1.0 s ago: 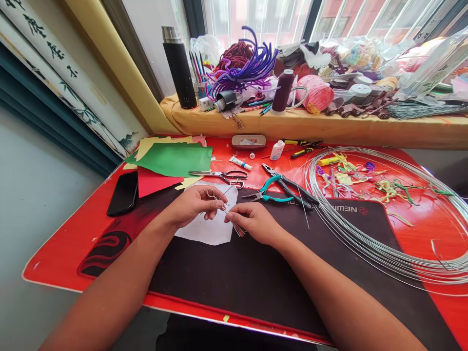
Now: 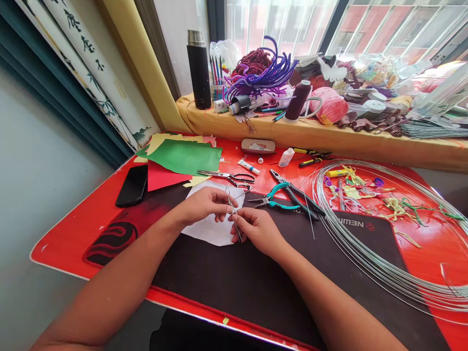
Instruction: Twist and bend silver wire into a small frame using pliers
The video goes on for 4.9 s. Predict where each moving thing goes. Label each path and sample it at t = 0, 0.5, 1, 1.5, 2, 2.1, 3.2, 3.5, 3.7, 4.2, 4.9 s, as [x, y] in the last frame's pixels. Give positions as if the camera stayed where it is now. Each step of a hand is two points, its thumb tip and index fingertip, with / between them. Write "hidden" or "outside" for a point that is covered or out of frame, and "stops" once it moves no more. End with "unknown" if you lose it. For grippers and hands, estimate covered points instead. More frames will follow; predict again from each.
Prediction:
right hand: [231, 216]/[231, 226] [230, 219]/[232, 228] [232, 220]/[233, 232] [236, 225]/[234, 232] [235, 228]/[229, 230] [235, 228]/[230, 230] [239, 226]/[234, 227] [238, 226]/[234, 228] [237, 225]/[234, 226] [233, 222]/[232, 223] [232, 215]/[234, 227]

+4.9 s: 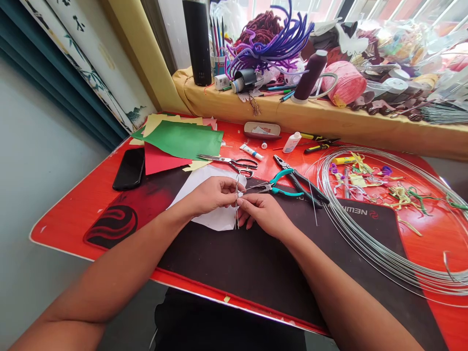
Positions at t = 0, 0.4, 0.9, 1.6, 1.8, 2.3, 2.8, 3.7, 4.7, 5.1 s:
small bent silver wire frame: [238, 198] [238, 200] [243, 196] [251, 184] [250, 186] [250, 189] [251, 188] [249, 188] [250, 189] [245, 187]
left hand: [241, 199]/[245, 193] [242, 201]/[244, 198] [239, 185]/[242, 180] [254, 208]/[245, 211] [253, 209]/[245, 209] [248, 202]/[243, 201] [251, 202]/[248, 202] [247, 199]/[245, 204] [253, 201]/[246, 211] [251, 189]/[247, 189]
right hand: [234, 200]/[235, 212] [232, 205]/[234, 216] [239, 195]/[237, 204] [248, 185]/[241, 193] [248, 186]/[241, 193] [252, 183]/[243, 187] [252, 184]/[244, 189] [251, 183]/[243, 187] [249, 185]/[242, 193] [244, 190]/[240, 205]

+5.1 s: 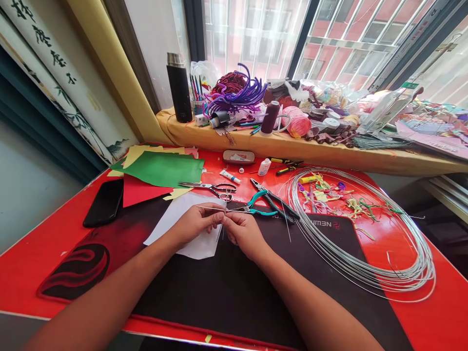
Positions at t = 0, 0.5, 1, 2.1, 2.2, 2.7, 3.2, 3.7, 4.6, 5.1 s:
small bent silver wire frame: [222, 212] [221, 213] [221, 211] [221, 211] [221, 211] [222, 209] [222, 209] [219, 212] [198, 224] [213, 212]
left hand: [227, 214]/[226, 213] [227, 215]/[225, 215] [225, 211]/[223, 213] [224, 209]/[224, 213] [224, 209]/[224, 213] [224, 208]/[224, 213] [226, 211]/[225, 215] [223, 207]/[223, 210] [218, 199]/[218, 203] [210, 196]/[213, 198]
right hand: [220, 215]/[219, 230] [218, 217]/[221, 233] [219, 217]/[216, 229] [216, 216]/[211, 228] [215, 216]/[212, 228] [218, 216]/[215, 227] [214, 221]/[213, 231] [213, 221]/[209, 231] [199, 247]/[197, 259] [209, 230]/[209, 244]

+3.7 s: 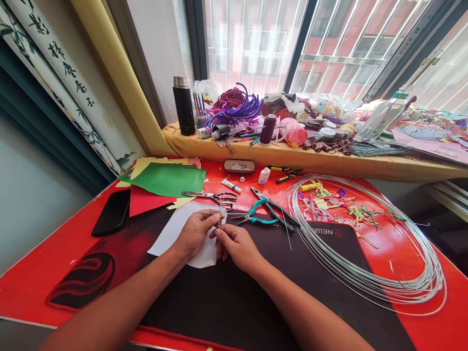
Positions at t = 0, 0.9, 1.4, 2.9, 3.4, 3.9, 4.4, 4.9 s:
small bent silver wire frame: [220, 220] [200, 232] [213, 220] [219, 218] [216, 221] [217, 222] [212, 228] [209, 233]
left hand: [223, 215]/[224, 219] [219, 208]/[219, 211] [211, 205]/[213, 207] [217, 210]/[209, 202] [216, 208]/[212, 196] [216, 213]/[213, 201] [218, 214]/[218, 199] [216, 213]/[215, 202]
right hand: [214, 229]/[210, 239] [201, 255]/[199, 267] [210, 238]/[211, 253] [231, 211]/[229, 223] [227, 215]/[228, 227] [225, 218]/[226, 228] [216, 229]/[219, 237] [214, 236]/[215, 243]

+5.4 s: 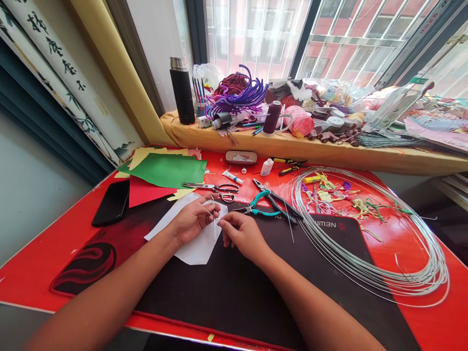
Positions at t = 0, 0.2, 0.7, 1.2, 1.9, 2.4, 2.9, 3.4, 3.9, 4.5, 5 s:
small bent silver wire frame: [214, 219] [215, 219] [212, 219] [215, 211] [219, 215] [224, 218] stops
left hand: [217, 206]/[219, 197] [218, 207]/[220, 196] [215, 204]/[217, 194] [212, 201]/[213, 191] [215, 205]/[213, 200] [222, 211]/[220, 206] [227, 211]/[229, 202] [234, 218]/[235, 207] [232, 222]/[234, 211] [234, 225]/[234, 211] [233, 229]/[234, 212]
right hand: [219, 222]/[220, 227] [217, 223]/[217, 230] [216, 225]/[219, 232] [222, 217]/[221, 227] [223, 217]/[224, 227] [226, 216]/[226, 224] [226, 215]/[226, 222] [228, 214]/[228, 222] stops

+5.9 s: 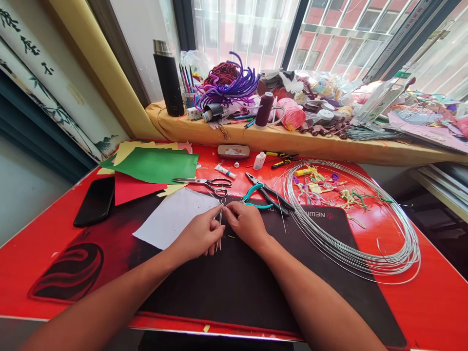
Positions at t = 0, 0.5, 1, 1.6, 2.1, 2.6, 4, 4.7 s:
left hand: [227, 227]/[227, 206] [226, 226]/[229, 205] [225, 224]/[225, 203] [221, 227]/[226, 208] [228, 218]/[225, 204] [219, 219]/[226, 203] [223, 216]/[222, 214] [224, 219]/[219, 227]

